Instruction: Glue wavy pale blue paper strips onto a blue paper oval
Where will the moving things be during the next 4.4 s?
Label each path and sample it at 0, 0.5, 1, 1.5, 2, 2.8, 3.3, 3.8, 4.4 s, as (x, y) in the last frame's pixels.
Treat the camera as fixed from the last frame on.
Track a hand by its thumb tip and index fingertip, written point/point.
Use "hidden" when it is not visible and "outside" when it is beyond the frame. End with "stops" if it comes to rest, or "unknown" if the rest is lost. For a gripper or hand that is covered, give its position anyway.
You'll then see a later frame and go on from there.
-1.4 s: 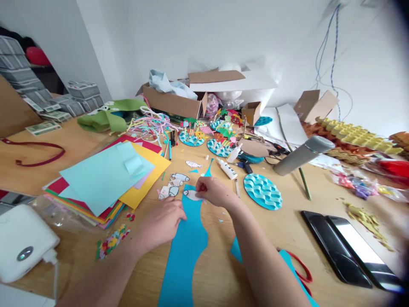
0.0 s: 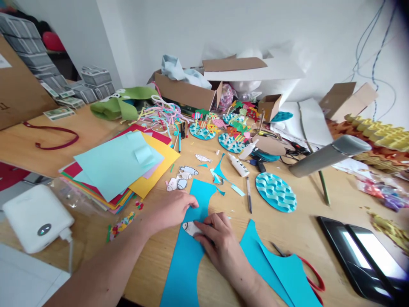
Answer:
left hand: (186, 204)/(197, 209) (186, 205)/(198, 209) (186, 206)/(197, 210) (186, 205)/(198, 210) (186, 205)/(198, 210) (182, 212)/(192, 226) (184, 211)/(193, 224) (186, 215)/(193, 227) (193, 244)/(196, 241)
right hand: (198, 233)/(191, 223) (224, 216)/(217, 213) (220, 222)/(208, 221) (210, 236)/(188, 230) (211, 234)/(191, 226) (207, 238)/(198, 226) (215, 233)/(196, 230) (216, 236)/(193, 234) (214, 235)/(192, 233)

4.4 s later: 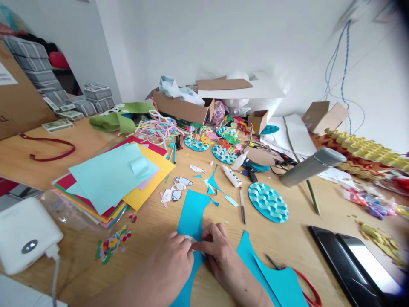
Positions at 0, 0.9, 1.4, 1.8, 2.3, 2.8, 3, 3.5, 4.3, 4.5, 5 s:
pink-patterned paper fish cutout: (197, 169) (197, 169) (194, 168) (195, 172) (196, 179) (195, 197) stops
pale blue paper fish with black outline: (183, 182) (183, 182) (183, 182) (183, 182) (183, 182) (183, 182) (183, 182) (182, 182) (191, 178) (196, 180) (191, 213)
right hand: (209, 247)/(186, 246) (208, 215)/(196, 211) (194, 169)/(196, 164) unknown

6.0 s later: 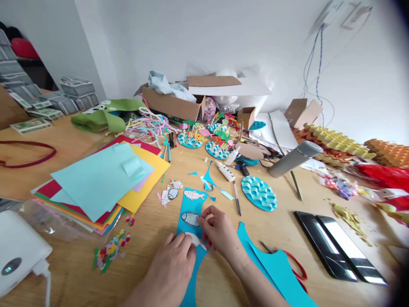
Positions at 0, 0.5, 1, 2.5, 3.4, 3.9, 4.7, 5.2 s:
pale blue paper fish with black outline: (191, 219) (190, 221) (192, 220) (191, 225) outside outside (208, 304) (186, 306)
left hand: (190, 254)/(194, 251) (189, 258)/(195, 246) (194, 270)/(196, 247) (178, 256)/(196, 250) outside/(195, 253) outside/(196, 253) (183, 295)/(202, 239) (186, 284)/(199, 239)
right hand: (198, 216)/(201, 219) (206, 217)/(196, 215) (206, 218)/(195, 212) (197, 223)/(195, 219) outside outside (215, 297)/(212, 302) (198, 295)/(190, 303)

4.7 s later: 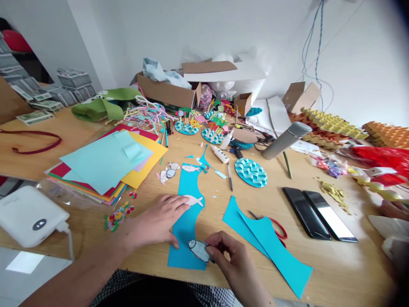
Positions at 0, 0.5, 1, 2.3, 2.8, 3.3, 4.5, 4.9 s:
pale blue paper fish with black outline: (199, 251) (182, 254) (185, 254) (183, 254) (182, 255) hidden hidden hidden
left hand: (180, 248)/(196, 207) (182, 240)/(194, 208) (181, 252)/(196, 206) (181, 249)/(196, 206) (191, 230)/(198, 204) (194, 218)/(196, 208) (190, 217)/(194, 207) (188, 215)/(195, 207)
right hand: (205, 246)/(203, 250) (192, 247)/(186, 252) (214, 242)/(206, 239) (193, 268)/(189, 252) (184, 262)/(189, 254) unknown

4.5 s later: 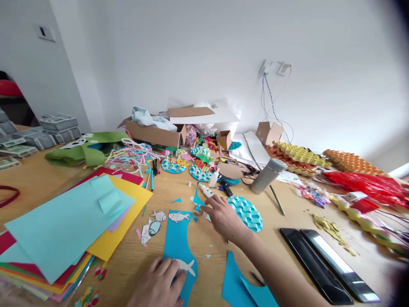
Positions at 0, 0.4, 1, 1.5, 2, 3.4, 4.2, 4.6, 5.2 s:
translucent gray pen: (226, 238) (226, 238) (226, 227) (218, 235) (208, 242) (201, 229) (186, 244) (182, 242) (181, 243)
left hand: (180, 296)/(184, 275) (176, 295)/(186, 276) (177, 283)/(182, 285) (183, 303)/(182, 274) outside/(181, 275) outside/(181, 276) outside/(183, 280) stops
right hand: (209, 212)/(202, 211) (254, 196)/(248, 196) (225, 221)/(230, 230) (216, 231)/(219, 233) (205, 242)/(200, 240) (193, 225)/(192, 233) (174, 246)/(175, 256) (172, 244)/(174, 255) (171, 244)/(174, 257)

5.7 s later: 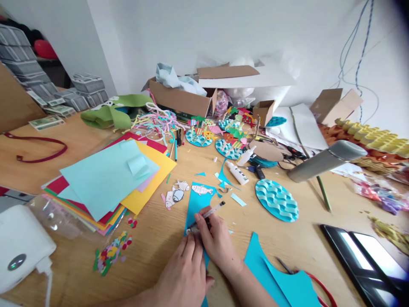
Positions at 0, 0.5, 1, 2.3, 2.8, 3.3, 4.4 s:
translucent gray pen: (206, 216) (207, 215) (211, 214) (219, 216) (222, 216) (223, 217) (232, 223)
left hand: (213, 277)/(202, 245) (211, 268)/(203, 241) (208, 266)/(203, 241) (203, 261)/(202, 241) (206, 263)/(203, 241) (206, 262)/(204, 240) (206, 256)/(206, 236)
right hand: (196, 214)/(197, 223) (198, 213)/(199, 223) (203, 211)/(204, 222) (208, 214)/(209, 222) (209, 215)/(211, 223) (210, 215)/(212, 225) (219, 222)/(221, 231)

